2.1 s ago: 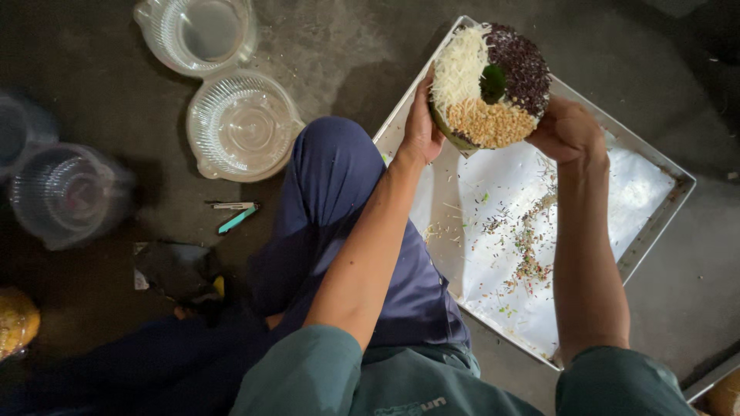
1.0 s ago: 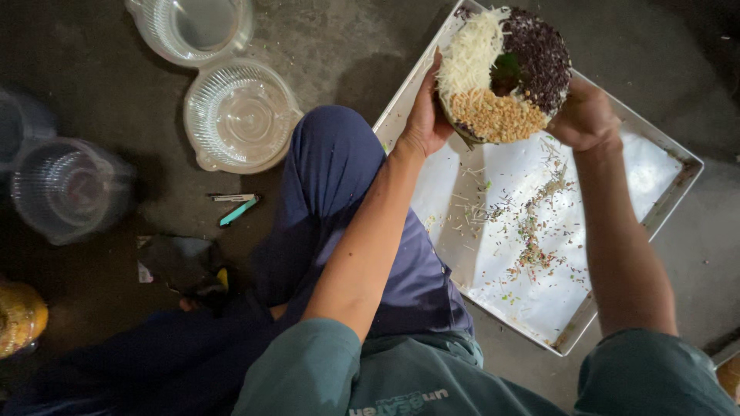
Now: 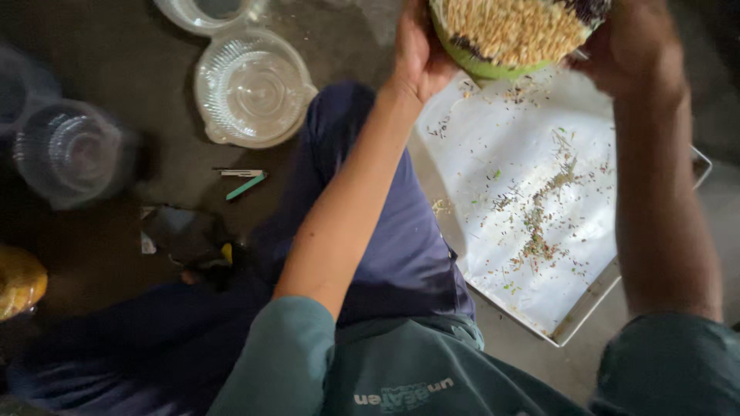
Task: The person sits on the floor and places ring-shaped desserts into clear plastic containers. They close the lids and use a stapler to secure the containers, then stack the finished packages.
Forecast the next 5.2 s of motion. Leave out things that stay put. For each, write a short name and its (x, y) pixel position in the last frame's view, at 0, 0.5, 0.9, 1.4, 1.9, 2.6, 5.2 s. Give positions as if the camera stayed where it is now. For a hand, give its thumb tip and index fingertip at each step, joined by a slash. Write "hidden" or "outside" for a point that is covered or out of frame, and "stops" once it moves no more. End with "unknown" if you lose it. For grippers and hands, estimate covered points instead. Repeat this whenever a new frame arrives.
ring cake with three toppings: (515, 25) outside (240, 52) (254, 80) (257, 77) (258, 84) (258, 84)
left hand: outside outside (123, 73)/(214, 48) (166, 118)/(220, 103) (175, 116)/(222, 111) (183, 119)/(197, 112) (228, 140)/(228, 125)
right hand: outside/(562, 7) outside outside/(289, 11) outside/(294, 30) outside/(291, 24) outside/(299, 16) unknown

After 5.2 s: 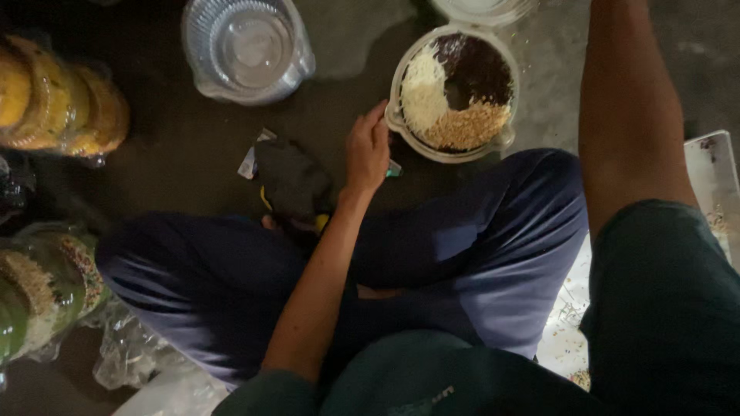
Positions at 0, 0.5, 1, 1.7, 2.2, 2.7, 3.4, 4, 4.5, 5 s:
ring cake with three toppings: (456, 92) (456, 92) (456, 92) (456, 92) (456, 92) (456, 92) (456, 92) (459, 89) (485, 22) (485, 28)
clear plastic clamshell container: (454, 91) (454, 91) (460, 79) (457, 80) (458, 78) (458, 80) (454, 85) (459, 85) (482, 26) (485, 22)
left hand: (380, 119)/(384, 102) (382, 123)/(385, 103) outside outside outside outside (394, 28)/(402, 30) (388, 102)/(394, 103) (413, 18)/(418, 23) (406, 22)/(415, 25)

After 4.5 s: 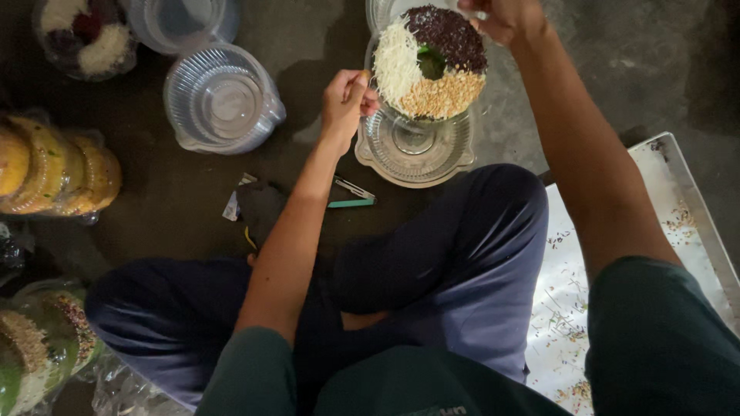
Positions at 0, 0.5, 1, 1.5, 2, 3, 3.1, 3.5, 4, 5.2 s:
ring cake with three toppings: (429, 64) (432, 67) (434, 65) (436, 65) (435, 68) (290, 145) (278, 151) (375, 87) (422, 58) (417, 67)
clear plastic clamshell container: (428, 67) (432, 62) (433, 67) (435, 69) (434, 71) (297, 142) (285, 147) (377, 84) (422, 62) (417, 69)
left hand: (368, 66)/(375, 68) (364, 68)/(374, 70) (367, 74)/(373, 68) (375, 77)/(377, 80) (376, 75)/(376, 80) (241, 169)/(258, 140) (232, 177)/(249, 146) (339, 96)/(312, 72) (399, 41)/(383, 22) (397, 38)/(347, 14)

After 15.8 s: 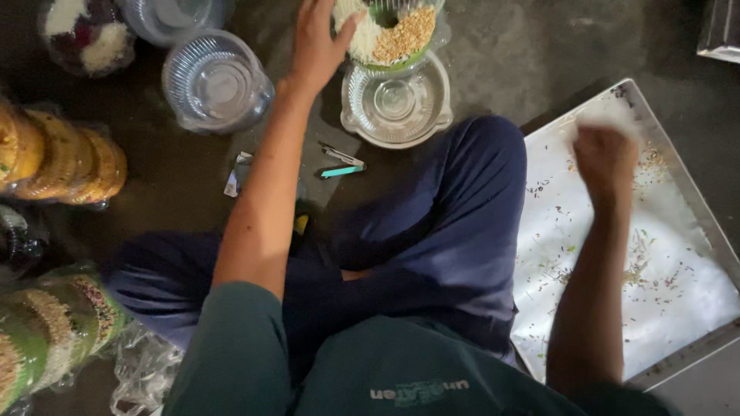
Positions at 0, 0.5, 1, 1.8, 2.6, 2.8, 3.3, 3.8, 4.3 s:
ring cake with three toppings: hidden (384, 26) (384, 28) (384, 24) (235, 95) (223, 99) (273, 79) (304, 87) (315, 103)
clear plastic clamshell container: hidden (384, 30) (384, 32) (384, 28) (240, 99) (227, 103) (273, 83) (304, 91) (315, 106)
teal stapler: (341, 163) (341, 163) (341, 163) (341, 163) (341, 163) (331, 152) (383, 139) (395, 134) (405, 160)
right hand: (581, 140)/(585, 148) (440, 20)/(447, 25) (431, 27)/(438, 34) (428, 19)/(430, 24) (328, 168)/(319, 132) (327, 160)/(313, 128) (360, 155)/(366, 140) (371, 148)/(385, 127) (382, 142)/(377, 157)

